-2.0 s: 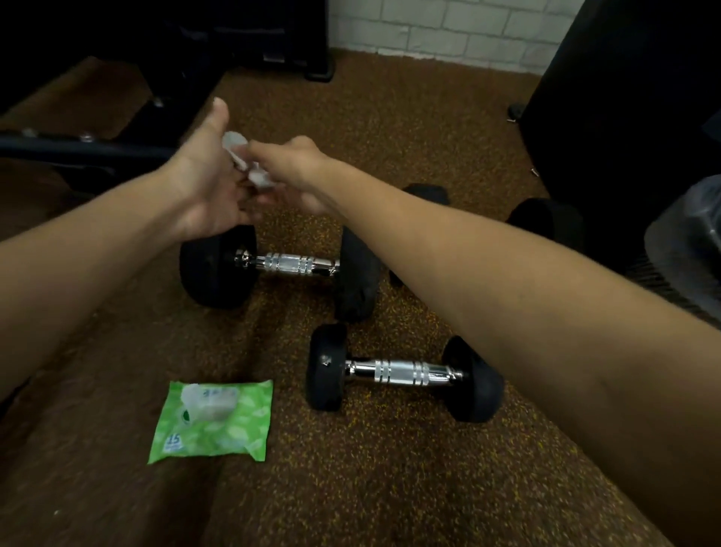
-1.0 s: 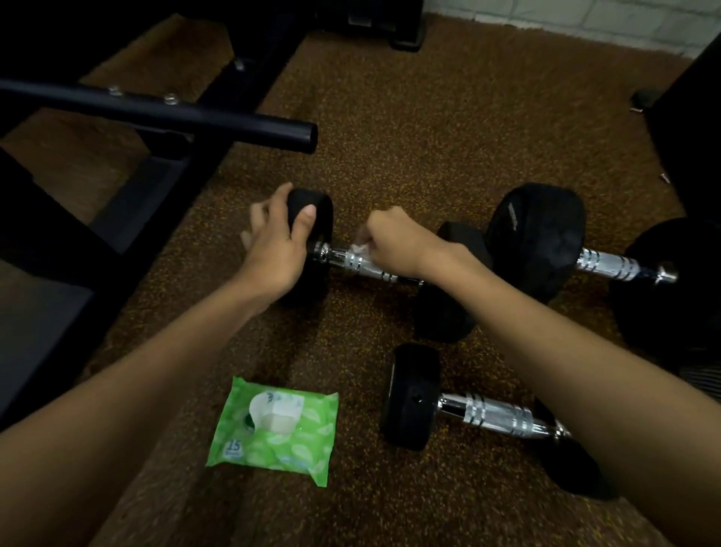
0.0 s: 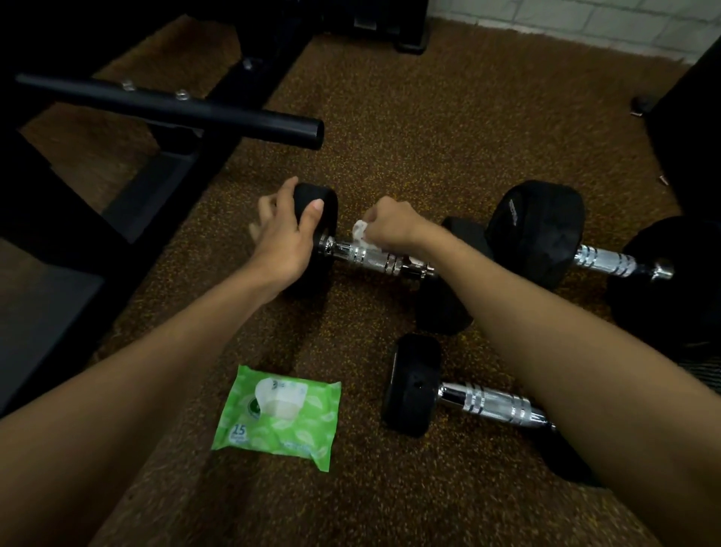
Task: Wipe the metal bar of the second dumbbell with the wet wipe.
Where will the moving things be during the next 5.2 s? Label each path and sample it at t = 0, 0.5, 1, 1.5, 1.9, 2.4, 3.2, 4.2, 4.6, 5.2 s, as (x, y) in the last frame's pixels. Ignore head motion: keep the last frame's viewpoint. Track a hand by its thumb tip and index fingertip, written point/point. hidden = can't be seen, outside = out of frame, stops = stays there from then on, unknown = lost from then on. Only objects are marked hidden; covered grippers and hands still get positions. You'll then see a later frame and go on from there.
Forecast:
white wet wipe: (360, 233) (362, 249) (360, 249) (367, 235) (336, 233) (331, 234) (338, 232) (333, 249) (396, 254) (346, 264)
right hand: (371, 231)/(366, 242) (366, 238)/(361, 237) (378, 245)/(365, 241) (373, 225)/(363, 229) (345, 230)/(341, 235) (331, 230)/(344, 240) (338, 231)/(340, 244) (336, 249)/(333, 232) (345, 253)/(335, 220) (331, 229)/(340, 233)

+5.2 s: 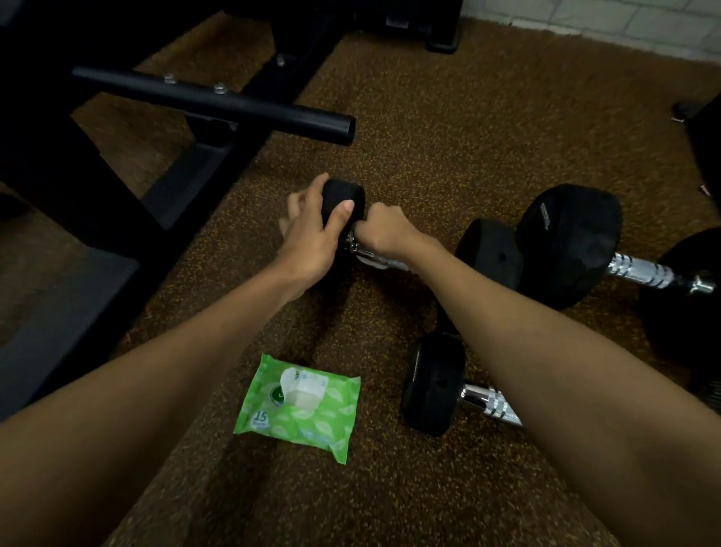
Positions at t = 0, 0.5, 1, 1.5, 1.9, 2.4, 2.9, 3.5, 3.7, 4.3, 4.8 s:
white wet wipe: (371, 261) (409, 250) (376, 223) (360, 242) (364, 225) (368, 256) (365, 246) (362, 233) (366, 244) (359, 220) (366, 273)
right hand: (358, 224)/(366, 230) (367, 267)/(365, 265) (382, 178)/(372, 179) (346, 257)/(359, 239) (353, 222)/(383, 237) (359, 222)/(364, 241) (355, 243)/(361, 229) (351, 238)/(372, 251) (359, 262)/(369, 256) (362, 229)/(362, 226) (379, 265)/(360, 239)

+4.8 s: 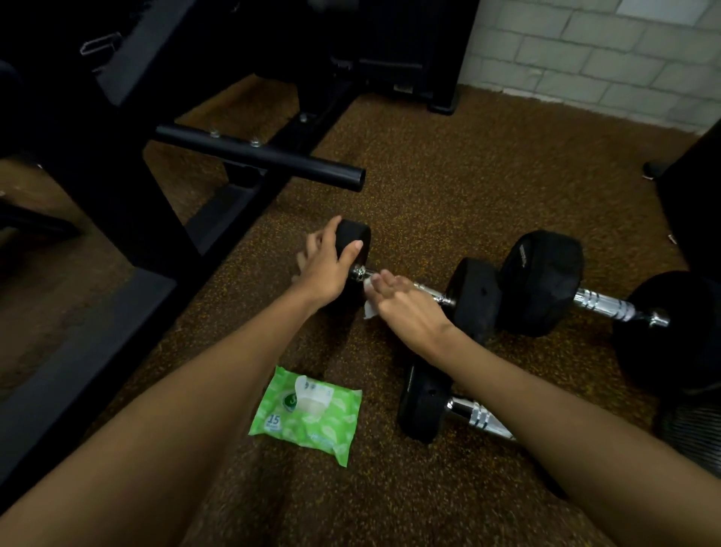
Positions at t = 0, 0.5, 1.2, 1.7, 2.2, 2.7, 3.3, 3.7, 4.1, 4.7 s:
white wet wipe: (371, 298) (426, 240) (425, 245) (431, 289) (428, 288) (426, 292) hidden hidden hidden hidden
left hand: (357, 240)/(338, 215) (391, 231)/(399, 262) (428, 245)/(431, 242) (437, 279)/(437, 285) (428, 283)/(443, 286) (426, 284)/(442, 288) (432, 291)/(443, 293) (431, 290)/(445, 283) (437, 280)/(441, 275) (439, 286)/(444, 278)
right hand: (381, 290)/(366, 269) (427, 243)/(433, 232) (460, 256)/(458, 250) (466, 256)/(458, 249) stops

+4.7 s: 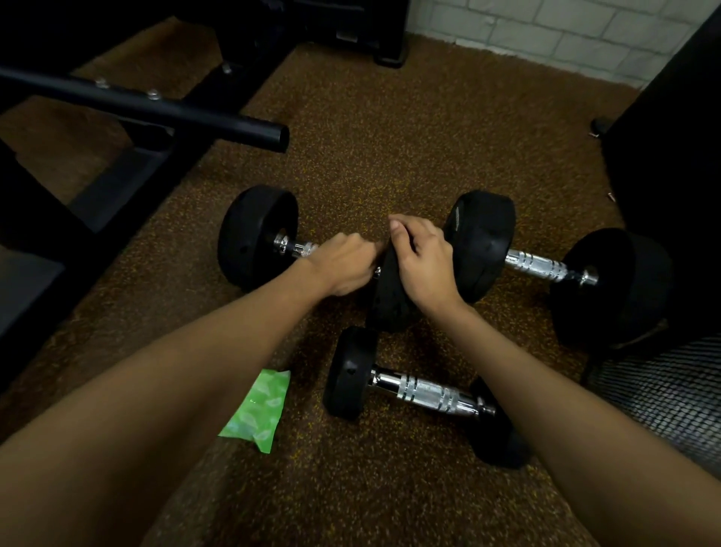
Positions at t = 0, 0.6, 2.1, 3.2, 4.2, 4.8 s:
left hand: (368, 255)/(376, 246) (375, 254)/(372, 247) (336, 277)/(355, 265) (351, 294)/(364, 280) (349, 289)/(379, 247) (348, 278)/(380, 242)

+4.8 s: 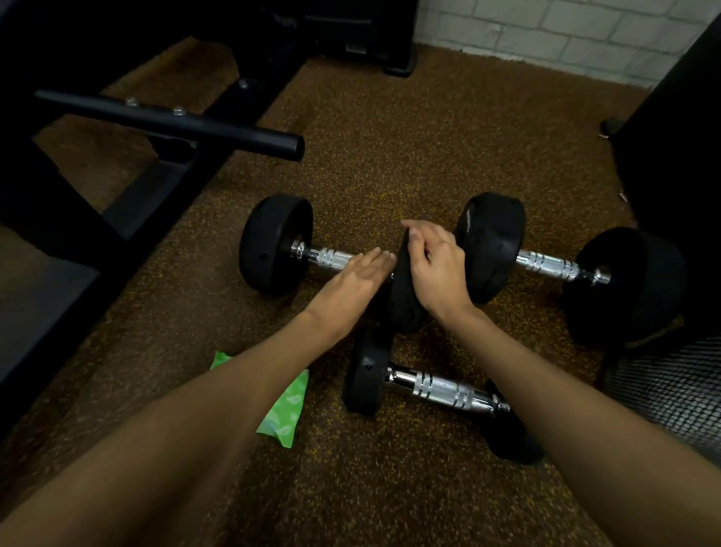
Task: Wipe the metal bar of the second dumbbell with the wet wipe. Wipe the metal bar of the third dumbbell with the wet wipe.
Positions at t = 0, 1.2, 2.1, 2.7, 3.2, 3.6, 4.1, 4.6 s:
white wet wipe: hidden (314, 258) (553, 201) (536, 257) (537, 264) (518, 249) (510, 247) (518, 248)
left hand: (363, 279)/(394, 244) (302, 289)/(316, 241) (578, 123)/(554, 145) (521, 210)/(491, 184) stops
right hand: (416, 231)/(403, 225) (412, 229)/(402, 223) (553, 166)/(552, 168) (543, 251)/(535, 247) (535, 244)/(523, 244) (529, 237)/(516, 236) (511, 240)/(508, 235) (528, 240)/(517, 240)

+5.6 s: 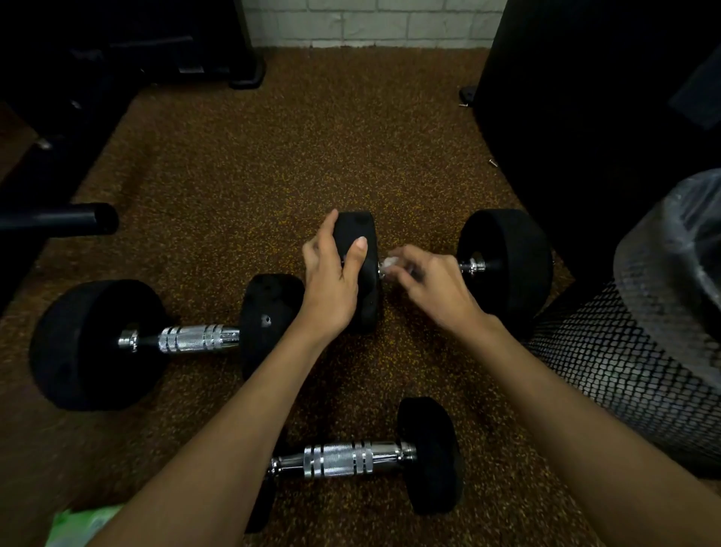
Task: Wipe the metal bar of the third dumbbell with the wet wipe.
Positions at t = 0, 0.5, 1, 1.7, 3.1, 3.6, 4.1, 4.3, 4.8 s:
white wet wipe: (393, 266) (385, 271) (388, 271) (391, 270) hidden (389, 273) (404, 280) (397, 272) (388, 268)
right hand: (389, 269)/(390, 263) (408, 288)/(385, 266) (371, 254)/(384, 279) (388, 275)/(379, 251) (381, 250)/(381, 255) (410, 303)/(388, 277) (412, 281)/(397, 269) (405, 278)/(387, 261) (392, 296)/(387, 278)

